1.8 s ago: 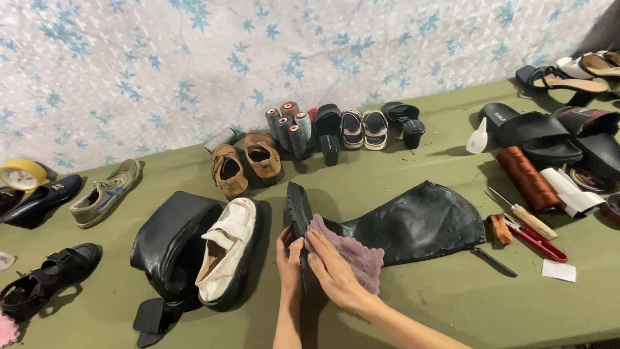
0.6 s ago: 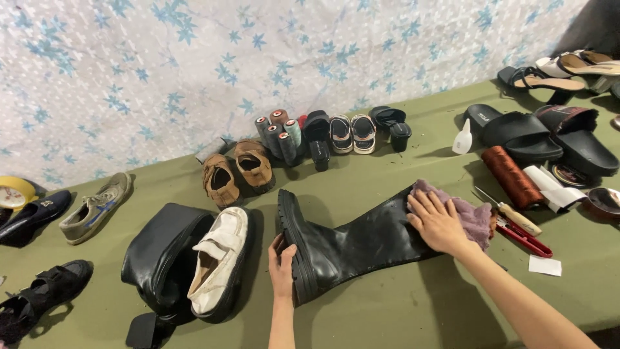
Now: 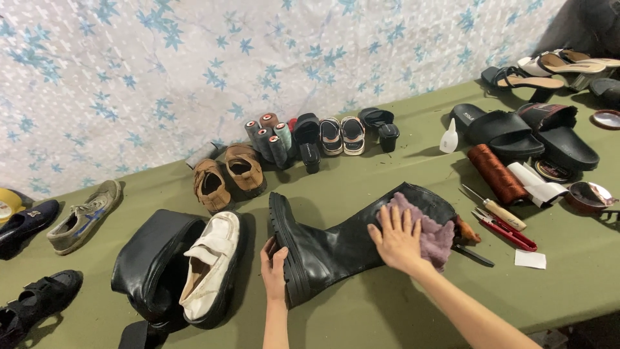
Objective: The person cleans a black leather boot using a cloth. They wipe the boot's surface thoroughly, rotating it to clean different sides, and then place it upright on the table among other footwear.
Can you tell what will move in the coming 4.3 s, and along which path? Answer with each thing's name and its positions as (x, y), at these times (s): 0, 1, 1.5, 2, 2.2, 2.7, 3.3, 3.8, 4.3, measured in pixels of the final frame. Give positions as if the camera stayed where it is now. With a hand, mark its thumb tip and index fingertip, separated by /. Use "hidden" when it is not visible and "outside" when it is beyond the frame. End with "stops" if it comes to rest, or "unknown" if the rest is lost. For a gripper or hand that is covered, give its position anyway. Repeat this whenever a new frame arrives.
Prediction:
tall black leather boot: (355, 243) (360, 235) (365, 226) (365, 225) (359, 237) (356, 244) (357, 246) (356, 247) (364, 239)
mauve cleaning cloth: (426, 233) (336, 259) (355, 250) (366, 250) (382, 245) (446, 221) (456, 231) (458, 228) (344, 264)
right hand: (370, 225)/(384, 205) (293, 254)/(290, 232) (306, 250)/(307, 230) (314, 257)/(316, 235) (330, 254)/(330, 231) (393, 216)/(395, 197) (400, 219)/(414, 201) (423, 216)/(420, 194) (306, 265)/(299, 237)

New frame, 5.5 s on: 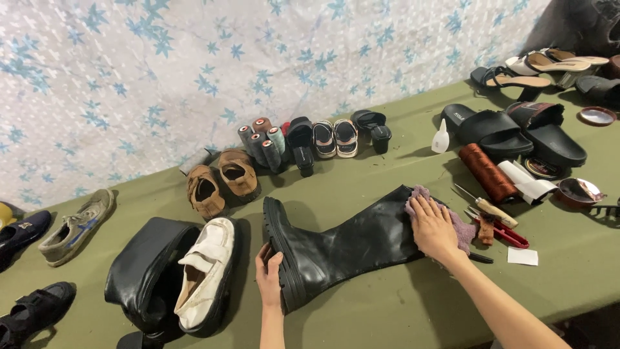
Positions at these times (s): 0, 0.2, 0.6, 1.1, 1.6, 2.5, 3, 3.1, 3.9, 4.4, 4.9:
mauve cleaning cloth: (451, 223) (451, 224) (337, 261) (378, 244) (430, 221) (536, 220) (569, 253) stops
left hand: (279, 254)/(269, 243) (279, 254)/(269, 242) (279, 254)/(270, 243) (279, 253)/(269, 242) (279, 255)/(269, 243) (278, 254)/(269, 243) (277, 255)/(269, 243) (277, 254)/(268, 243) (279, 255)/(270, 243) (279, 254)/(269, 242) (278, 223)/(258, 233)
right hand: (413, 215)/(412, 199) (424, 211)/(416, 194) (301, 265)/(298, 241) (353, 239)/(355, 218) (404, 212)/(410, 193) (539, 192)/(519, 181) (399, 245)/(403, 222) (397, 248)/(401, 225) (401, 247)/(403, 226) (401, 246)/(402, 227) (391, 211)/(376, 196)

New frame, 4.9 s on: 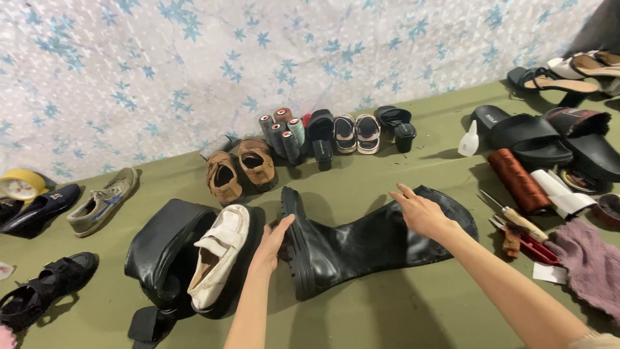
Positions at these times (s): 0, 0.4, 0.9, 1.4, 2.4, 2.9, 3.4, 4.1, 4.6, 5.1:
tall black leather boot: (370, 242) (374, 249) (344, 199) (354, 227) (355, 226) (355, 227) (352, 225) (356, 222) (349, 233) (357, 226)
mauve cleaning cloth: (591, 264) (591, 264) (591, 264) (591, 264) (591, 264) (588, 258) (466, 239) (294, 218) (337, 213) (442, 196)
left hand: (294, 216)/(273, 224) (293, 221)/(270, 223) (283, 258)/(281, 216) (254, 287)/(286, 259) (292, 252)/(271, 235) (292, 253)/(274, 236) stops
right hand: (410, 213)/(395, 196) (408, 207)/(405, 203) (415, 186)/(404, 174) (448, 230)/(434, 217) (496, 240)/(519, 231) (582, 256)/(597, 252) (479, 203)/(477, 189) (311, 232)/(307, 216) (356, 223)/(352, 199) (449, 208)/(460, 186)

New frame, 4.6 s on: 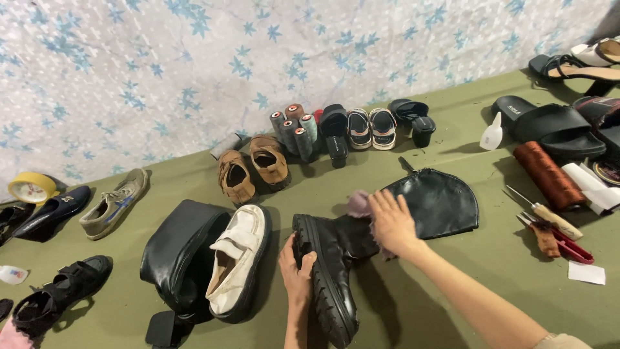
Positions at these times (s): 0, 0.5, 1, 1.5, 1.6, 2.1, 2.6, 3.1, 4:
tall black leather boot: (370, 231) (376, 223) (368, 224) (371, 226) (371, 226) (374, 227) (376, 223) (372, 215) (281, 250)
mauve cleaning cloth: (366, 211) (468, 192) (575, 262) outside outside stops
left hand: (310, 254)/(295, 235) (310, 253)/(294, 236) (307, 252)/(294, 234) (307, 254)/(294, 237) (307, 254)/(293, 237) (321, 241)/(293, 214) (360, 271)/(348, 215) (348, 241)/(347, 215) (235, 214)/(245, 187)
right hand: (376, 221)/(371, 195) (472, 203)/(483, 180) (555, 231)/(511, 228) (616, 248)/outside (563, 244)/(580, 216) (410, 260)/(406, 244) (408, 259)/(404, 242) (410, 261)/(403, 231) (407, 264)/(397, 243)

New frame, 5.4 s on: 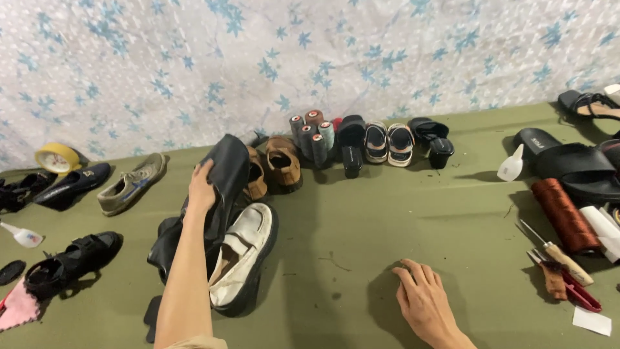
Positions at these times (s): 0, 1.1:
tall black leather boot: (223, 194) (209, 205)
left hand: (206, 184)/(208, 160) (253, 288)/(216, 263)

